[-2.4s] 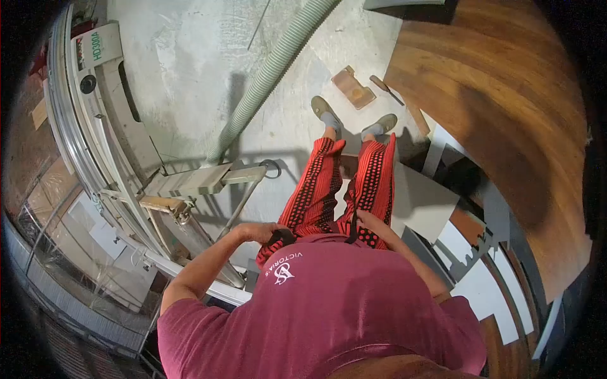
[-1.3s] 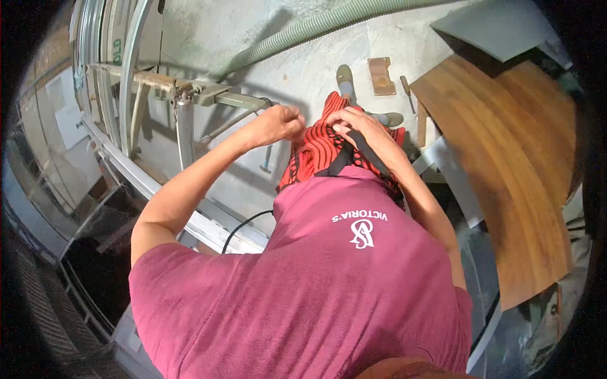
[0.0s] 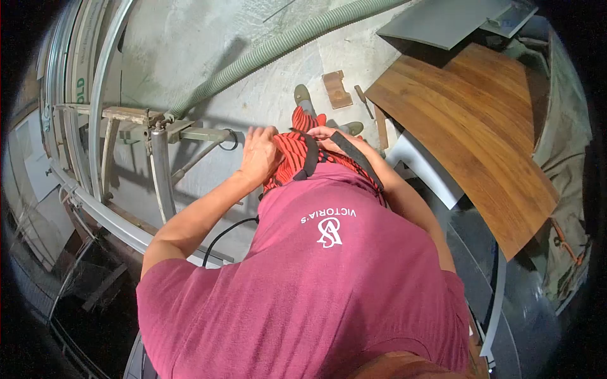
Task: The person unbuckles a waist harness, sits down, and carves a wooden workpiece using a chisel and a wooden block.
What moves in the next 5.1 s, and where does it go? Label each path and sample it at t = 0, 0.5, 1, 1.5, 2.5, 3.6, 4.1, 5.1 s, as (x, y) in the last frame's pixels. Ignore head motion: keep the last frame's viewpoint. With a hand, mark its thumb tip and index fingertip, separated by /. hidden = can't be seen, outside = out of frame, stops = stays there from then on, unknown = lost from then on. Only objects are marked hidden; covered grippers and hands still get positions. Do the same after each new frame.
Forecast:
black rectangular device: hidden hidden hidden (242, 111) (355, 181) (309, 152) (296, 158) (273, 170)
left hand: (280, 154)/(275, 143) (273, 164)/(271, 156) (281, 147)/(278, 139) (209, 102)/(215, 96) (330, 173)/(318, 162) (312, 147)/(308, 137) (299, 151)/(292, 143) (265, 199)/(278, 153)
right hand: (315, 145)/(307, 135) (330, 145)/(319, 135) (322, 125)/(324, 127) (332, 117)/(333, 108) (367, 219)/(361, 180) (313, 205)/(286, 178) (290, 210)/(282, 179) (299, 181)/(310, 156)

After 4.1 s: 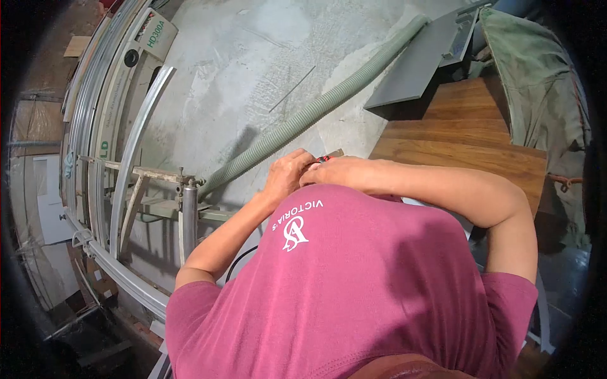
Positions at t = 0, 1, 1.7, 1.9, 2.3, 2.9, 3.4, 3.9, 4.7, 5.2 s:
black rectangular device: (317, 174) (300, 190) (273, 195) (271, 194) (267, 192) (262, 190) (254, 192) (255, 197) (310, 219) hidden
left hand: (318, 168)/(313, 165) (296, 208)/(302, 179) (280, 179)/(292, 180) (282, 181)/(284, 191) (277, 183)/(273, 185) (264, 201)/(260, 187) (256, 210)/(251, 187) (252, 214)/(256, 193) (311, 229)/(313, 213) (333, 223)/(329, 229)
right hand: (318, 206)/(308, 190) (321, 193)/(327, 180) (298, 159)/(301, 163) (333, 164)/(338, 165) (337, 180)/(340, 182) (282, 171)/(280, 165) (264, 172)/(274, 175) (261, 176)/(269, 181) (346, 205)/(341, 201) (378, 228)/(380, 227)

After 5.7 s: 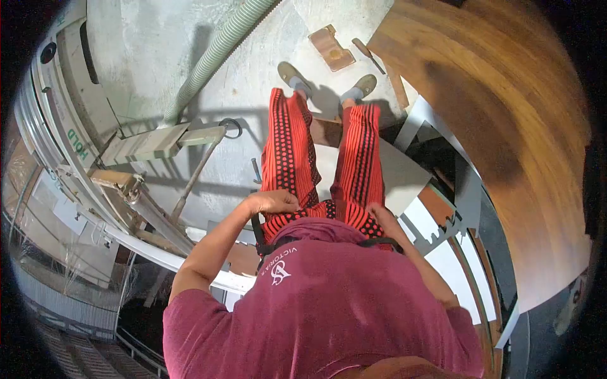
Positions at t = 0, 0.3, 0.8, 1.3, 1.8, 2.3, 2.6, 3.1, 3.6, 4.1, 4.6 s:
left hand: (301, 210)/(291, 216) (304, 146)/(302, 142) (321, 92)/(317, 89) (316, 49)/(311, 47) (319, 54)/(313, 49) (295, 101)/(288, 103) (284, 142)/(282, 143) (294, 136)/(297, 125) (288, 135)/(285, 135) (332, 80)/(330, 72) (328, 72)/(320, 61)
right hand: (369, 215)/(367, 214) (345, 201)/(342, 198) (343, 60)/(341, 60) (349, 45)/(350, 36) (357, 66)/(359, 54) (348, 67)/(349, 58) (343, 67)/(344, 57) (345, 65)/(344, 55) (354, 78)/(353, 68) (356, 59)/(359, 51) (364, 56)/(365, 56)

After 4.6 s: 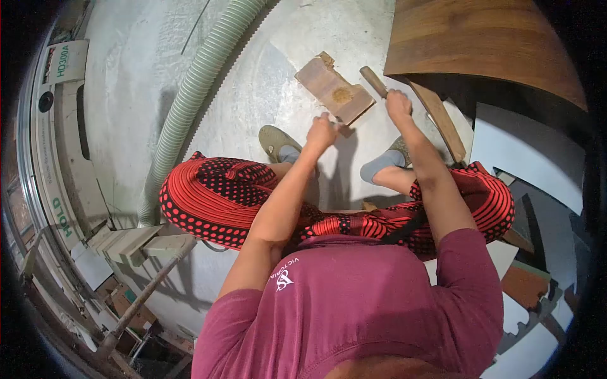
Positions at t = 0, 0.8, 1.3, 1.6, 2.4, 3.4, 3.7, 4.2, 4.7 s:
wooden-handled chisel: (382, 89) (314, 86) (330, 77) (332, 76) (364, 79) (346, 81) (353, 83) (339, 73) (357, 96)
long wooden striking block: (439, 118) (436, 121) (418, 117) (425, 125) (415, 132) (402, 131) (379, 143) (404, 143) (388, 156)
left hand: (341, 127)/(325, 112) (322, 83)/(310, 80) (340, 81)/(330, 70) (346, 77)/(329, 66) (375, 87)/(365, 70) (361, 88)/(346, 74) (367, 90)/(358, 76) (351, 81)/(342, 67) (364, 106)/(356, 87)
right hand: (390, 95)/(392, 96) (430, 114)/(450, 118) (422, 125)/(437, 114) (429, 127)/(443, 111) (401, 108)/(434, 75) (390, 119)/(423, 94) (372, 131)/(403, 102) (385, 121)/(414, 97) (382, 144)/(415, 115)

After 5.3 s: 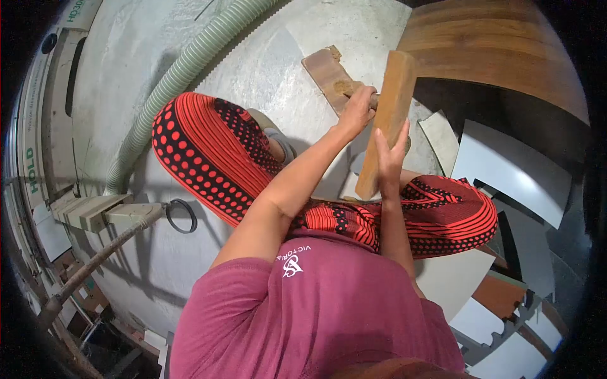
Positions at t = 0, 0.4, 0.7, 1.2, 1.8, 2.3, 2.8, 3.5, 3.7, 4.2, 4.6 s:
wooden-handled chisel: (367, 99) (327, 76) (320, 82) (329, 88) (334, 81) (347, 85) (360, 89) (340, 82) (336, 80) (321, 75) (330, 74)
long wooden striking block: (387, 123) (407, 127) (391, 113) (319, 108) (327, 103) (394, 101) (384, 124) (333, 89) (338, 86) (383, 118) (380, 121)
left hand: (376, 109)/(374, 91) (342, 79)/(329, 72) (331, 75)/(317, 74) (338, 104)/(330, 87) (330, 82)/(334, 80) (373, 103)/(372, 85) (364, 101)/(364, 82) (325, 85)/(330, 79) (320, 84)/(322, 79) (327, 69)/(316, 68) (338, 72)/(327, 64)
right hand: (378, 131)/(406, 117) (402, 129)/(420, 121) (384, 119)/(409, 97) (326, 139)/(339, 91) (331, 141)/(346, 96) (365, 134)/(409, 105) (377, 134)/(405, 117) (337, 129)/(356, 87) (342, 131)/(363, 89) (378, 118)/(400, 103) (376, 121)/(396, 107)

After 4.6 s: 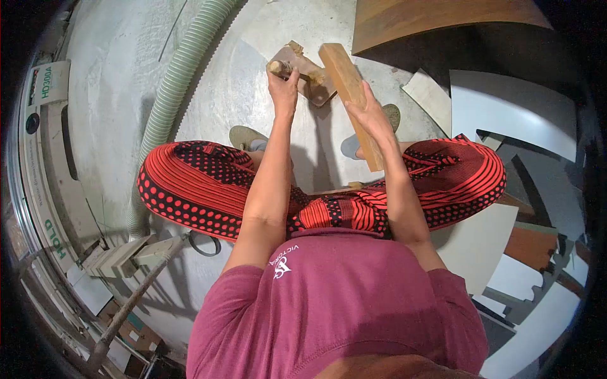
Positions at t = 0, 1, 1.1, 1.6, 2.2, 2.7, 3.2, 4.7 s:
wooden-handled chisel: (289, 72) (275, 72) (272, 74) (272, 69) (275, 60) (317, 67) (323, 76) (315, 71)
long wooden striking block: (353, 101) (343, 78) (357, 90) (369, 94) (361, 99) (353, 99) (373, 107) (370, 97)
left hand: (296, 68)/(284, 64) (282, 64)/(269, 64) (275, 65)/(262, 66) (276, 62)/(262, 64) (285, 59)/(269, 54) (327, 65)/(312, 50) (340, 74)/(330, 64) (329, 68)/(318, 55)
right hand: (347, 103)/(365, 81) (339, 85)/(344, 51) (352, 93)/(360, 64) (364, 100)/(373, 76) (356, 104)/(365, 77) (353, 98)/(363, 76) (371, 113)/(388, 90) (364, 116)/(391, 88)

